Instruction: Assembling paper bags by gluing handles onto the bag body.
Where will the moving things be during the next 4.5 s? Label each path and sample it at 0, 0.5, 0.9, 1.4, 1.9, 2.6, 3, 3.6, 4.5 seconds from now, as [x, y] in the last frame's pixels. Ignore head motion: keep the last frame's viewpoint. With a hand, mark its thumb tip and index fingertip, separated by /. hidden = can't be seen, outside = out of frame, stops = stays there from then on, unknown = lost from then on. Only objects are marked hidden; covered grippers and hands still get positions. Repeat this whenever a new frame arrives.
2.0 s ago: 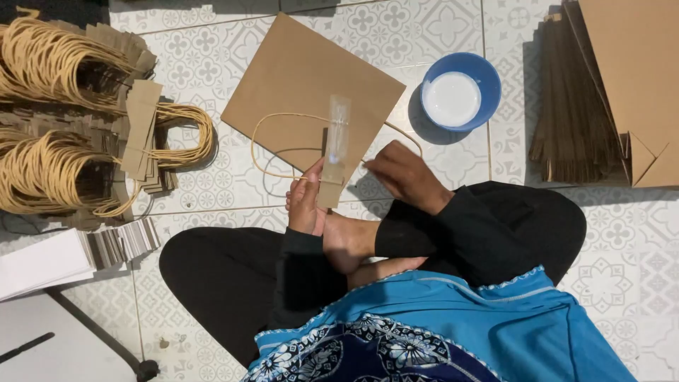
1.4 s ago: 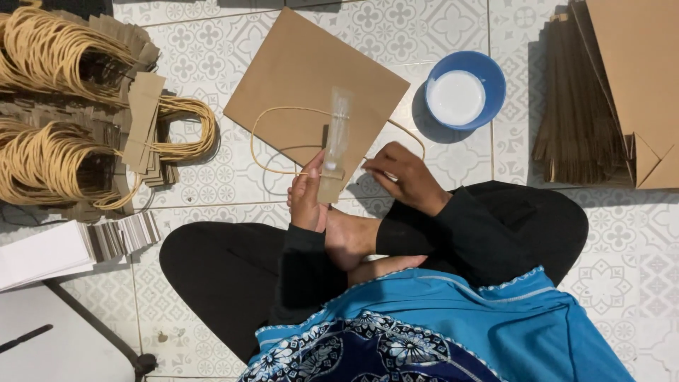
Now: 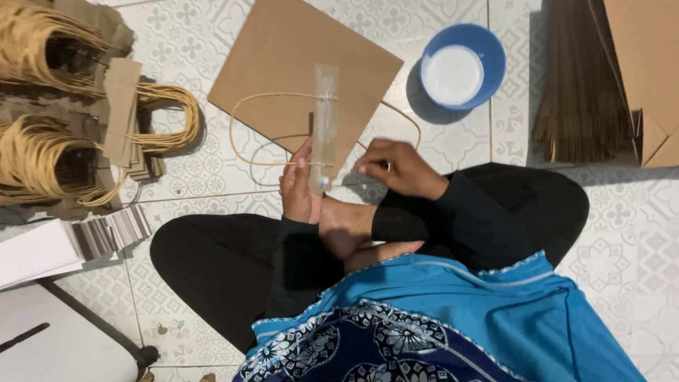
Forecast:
twine handle with paper strip: [321, 128] [324, 131] [327, 132] [327, 132] [329, 134] [329, 134] [332, 136] [346, 143] [352, 144]
thin glue brush with blue tip: [346, 176] [348, 182] [353, 159] [358, 149] [354, 149] [353, 186] [356, 153] [384, 88] [479, 98]
left hand: [300, 160]/[308, 139] [301, 163]/[310, 143] [303, 165]/[312, 144] [304, 165]/[314, 145] [308, 167]/[317, 147] [306, 166]/[315, 146] [308, 167]/[316, 147] [318, 170]/[333, 155] [320, 171]/[339, 155]
right hand: [361, 171]/[358, 166] [364, 177]/[361, 173] [370, 158]/[367, 153] [375, 150]/[372, 143] [372, 150]/[369, 144] [367, 181]/[363, 179] [374, 153]/[370, 146] [403, 97]/[400, 96] [481, 82]/[488, 85]

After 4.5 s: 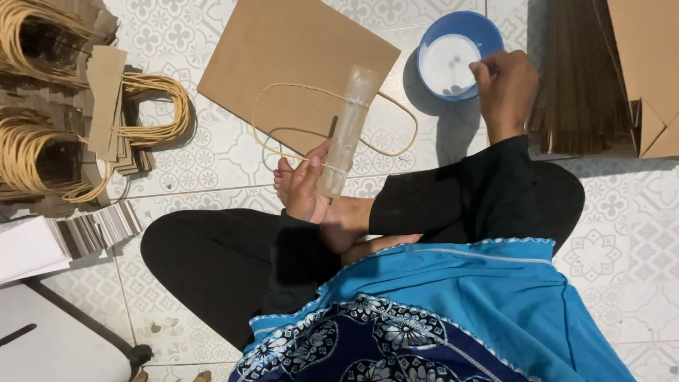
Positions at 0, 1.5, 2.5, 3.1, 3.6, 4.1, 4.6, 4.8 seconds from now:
brown paper bag: [298, 76] [288, 72] [273, 55] [278, 60] [277, 61] stops
twine handle with paper strip: [346, 133] [602, 55] [346, 128] [346, 119] stops
left hand: [313, 160]/[332, 145] [342, 137]/[347, 128] [297, 117]/[305, 98] [310, 122]/[315, 105] [319, 125]/[318, 109] stops
right hand: [476, 68]/[484, 70] [549, 38]/[546, 24] [383, 111]/[379, 108] [376, 102]/[368, 89] [369, 97]/[366, 98] [377, 104]/[368, 100] [370, 98]/[363, 95] [366, 99]/[366, 96]

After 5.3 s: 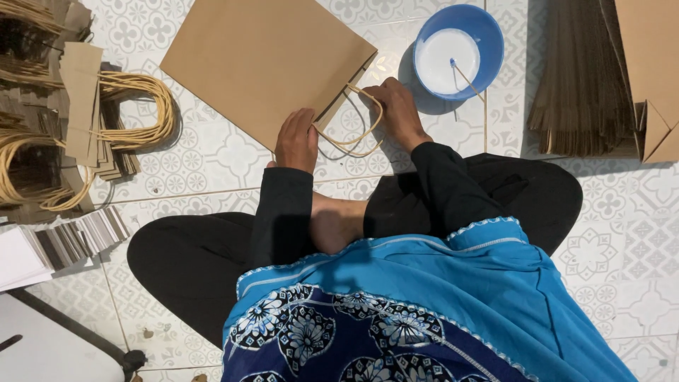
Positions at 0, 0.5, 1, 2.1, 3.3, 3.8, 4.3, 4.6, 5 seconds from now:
right hand: [372, 102]/[360, 93] [370, 103]/[360, 94] [361, 102]/[353, 97] [360, 106]/[361, 101] [341, 151]/[338, 150] [356, 194]/[340, 174] [361, 106]/[362, 96] stops

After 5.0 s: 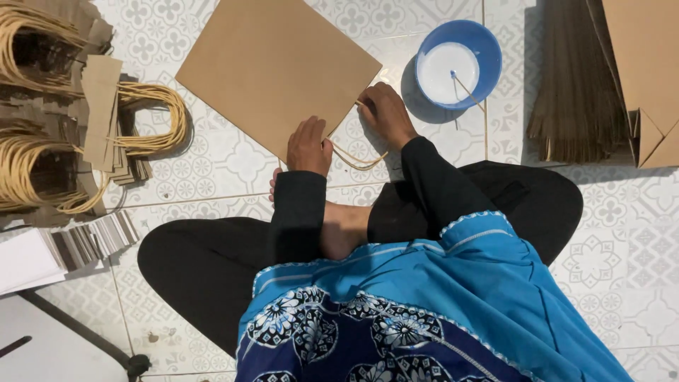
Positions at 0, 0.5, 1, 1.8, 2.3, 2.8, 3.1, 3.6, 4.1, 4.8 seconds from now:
brown paper bag: [277, 74] [277, 74] [277, 74] [277, 74] [277, 74] [277, 74] [277, 74] [277, 74] [277, 74] [292, 66]
twine handle with paper strip: [352, 137] [352, 135] [351, 129] [345, 102] [345, 102] [345, 102] [345, 102] [345, 102] [345, 102] [366, 102]
left hand: [326, 137]/[324, 120] [331, 143]/[323, 120] [324, 125]/[324, 104] [354, 119]/[353, 92] [317, 101]/[318, 83] [319, 125]/[308, 96] [318, 139]/[303, 104] [323, 153]/[308, 101] [337, 106]/[323, 84] [251, 49]/[224, 23]
right hand: [363, 107]/[363, 101] [365, 104]/[364, 100] [367, 102]/[364, 100] [328, 82]/[330, 54] [333, 90]/[338, 60] [312, 100]/[304, 72] [311, 112]/[307, 81] [312, 118]/[308, 90] [334, 100]/[337, 70] [309, 132]/[308, 99]

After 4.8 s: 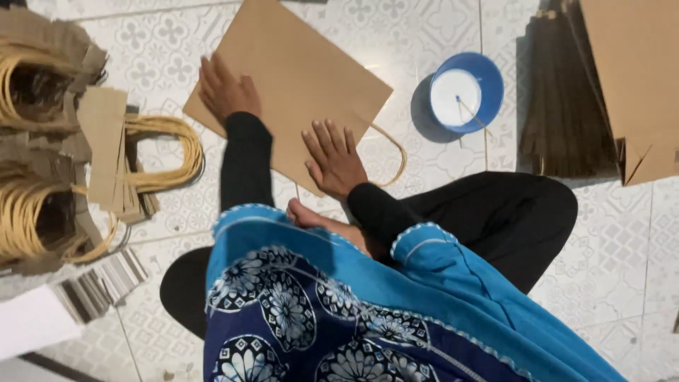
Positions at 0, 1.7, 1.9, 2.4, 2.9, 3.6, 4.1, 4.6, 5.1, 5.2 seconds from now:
brown paper bag: [289, 98] outside outside outside stops
brown paper bag: [637, 83] [637, 83] [637, 83] [637, 83] [594, 57] [624, 61] [283, 73] [286, 97] [293, 103] [293, 103]
twine handle with paper strip: hidden hidden hidden hidden hidden hidden hidden [85, 108] [97, 119] [102, 119]
left hand: [243, 78]/[215, 54] outside outside [476, 5]/outside [592, 117]/[554, 82] [527, 128]/[563, 81] [235, 101]/[221, 71] [252, 127]/[252, 105] [124, 152]/[119, 167] [128, 155]/[120, 165]
right hand: [308, 163]/[307, 131] outside outside outside outside outside [371, 115]/[384, 105] [351, 153]/[362, 136] [134, 105]/[131, 97] [143, 105]/[139, 101]

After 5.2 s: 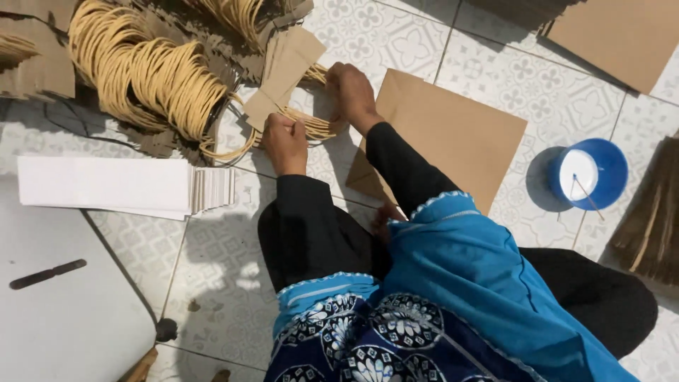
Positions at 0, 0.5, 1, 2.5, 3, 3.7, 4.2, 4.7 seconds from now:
thin glue brush with blue tip: [589, 197] [589, 197] [589, 197] [603, 202] [543, 212] [527, 208] [559, 205] [592, 195]
twine handle with paper strip: [289, 80] [345, 63] [473, 156] [488, 163] [498, 167] [503, 175] stops
twine handle with paper strip: [282, 76] [365, 75] [505, 176] [566, 209] stops
left hand: [300, 121]/[291, 127] [329, 112]/[319, 106] [455, 166]/[456, 156] [483, 178]/[484, 183] [495, 190]/[497, 194] [497, 200]/[502, 196] [500, 201]/[507, 192] [496, 202]/[503, 189]
right hand: [334, 87]/[333, 81] [390, 103]/[395, 100] [588, 212]/[596, 205] [611, 209]/[609, 204] [560, 227]/[562, 225] [538, 225]/[545, 219] [560, 222]/[568, 215] [589, 212]/[598, 206]

